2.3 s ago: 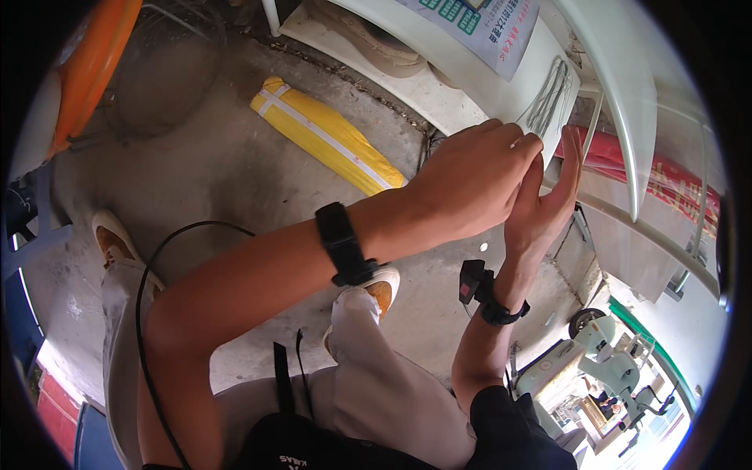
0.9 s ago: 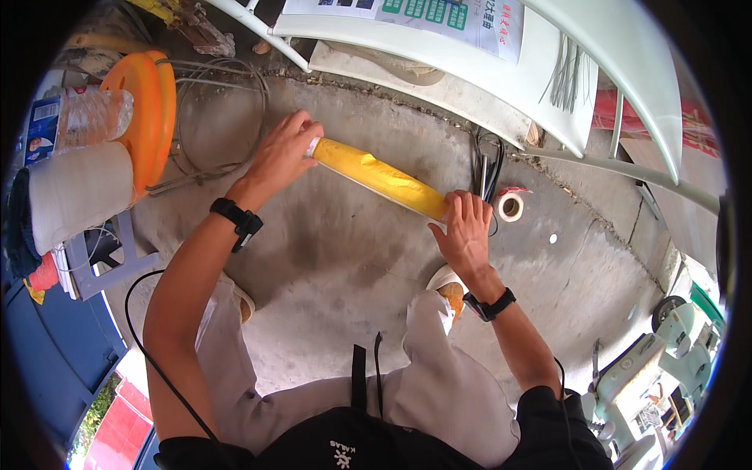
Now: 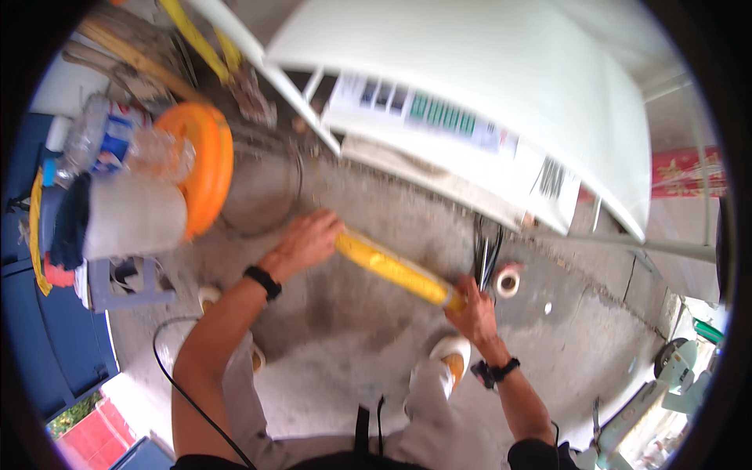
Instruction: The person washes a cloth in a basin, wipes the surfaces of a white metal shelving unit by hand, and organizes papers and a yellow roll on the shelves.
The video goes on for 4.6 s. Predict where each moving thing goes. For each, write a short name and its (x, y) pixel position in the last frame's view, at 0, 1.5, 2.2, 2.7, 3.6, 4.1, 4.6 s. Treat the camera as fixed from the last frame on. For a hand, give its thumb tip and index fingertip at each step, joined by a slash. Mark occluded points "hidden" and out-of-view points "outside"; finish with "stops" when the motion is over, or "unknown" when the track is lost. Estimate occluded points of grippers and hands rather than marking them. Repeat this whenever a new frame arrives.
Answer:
yellow strapped roll: (397, 270) (487, 265) (525, 59) (520, 54) (514, 19) (522, 3) (522, 3)
left hand: (336, 256)/(341, 243) (289, 282)/(257, 189) (350, 33)/outside (364, 52)/(385, 1) outside (435, 230)/(431, 219) (56, 302)/(18, 269)
right hand: (456, 322)/(466, 293) (586, 351)/(628, 281) (666, 182)/(675, 164) (650, 186)/(667, 145) (629, 69)/(640, 49) (580, 164)/(588, 137) (289, 315)/(257, 308)

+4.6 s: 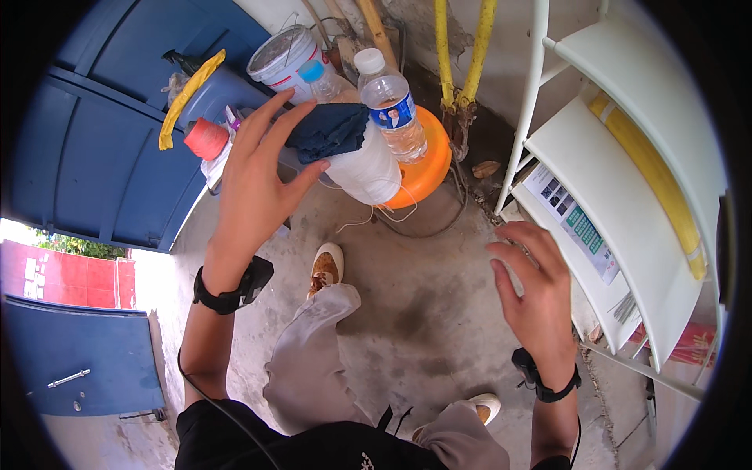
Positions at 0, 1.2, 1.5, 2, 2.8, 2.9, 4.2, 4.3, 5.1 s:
dark blue cloth: (327, 130) (532, 281) (504, 280) (501, 306) (650, 343) (661, 349) (648, 230) (643, 223) (595, 160)
left hand: (316, 168)/(307, 117) (508, 300)/(521, 296) (518, 270)/(520, 251) (518, 285)/(531, 265) (630, 258)/(630, 253) (629, 259)/(629, 255) (635, 241)/(652, 217) (632, 232)/(646, 208) (587, 171)/(599, 147)
right hand: (509, 279)/(508, 266) (572, 303)/(564, 284) (558, 298)/(553, 280) (519, 351)/(534, 301) (647, 390)/(652, 359) (653, 395)/(660, 364) (644, 261)/(658, 232) (640, 251)/(653, 221) (601, 181)/(609, 156)

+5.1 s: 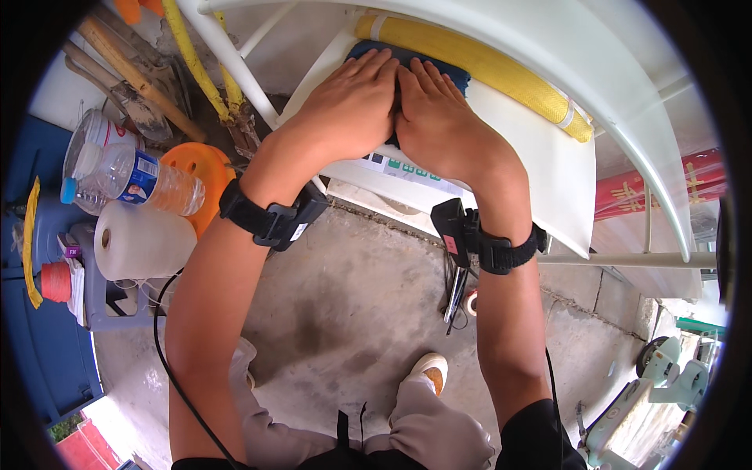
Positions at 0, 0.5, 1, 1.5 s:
dark blue cloth: (403, 85) (346, 80) (394, 118) (539, 190)
left hand: (388, 106)/(396, 69) (340, 123)/(335, 79) (374, 190)/(379, 131) (528, 241)/(551, 202)
right hand: (409, 110)/(413, 72) (362, 113)/(350, 72) (404, 195)/(401, 134) (537, 250)/(556, 205)

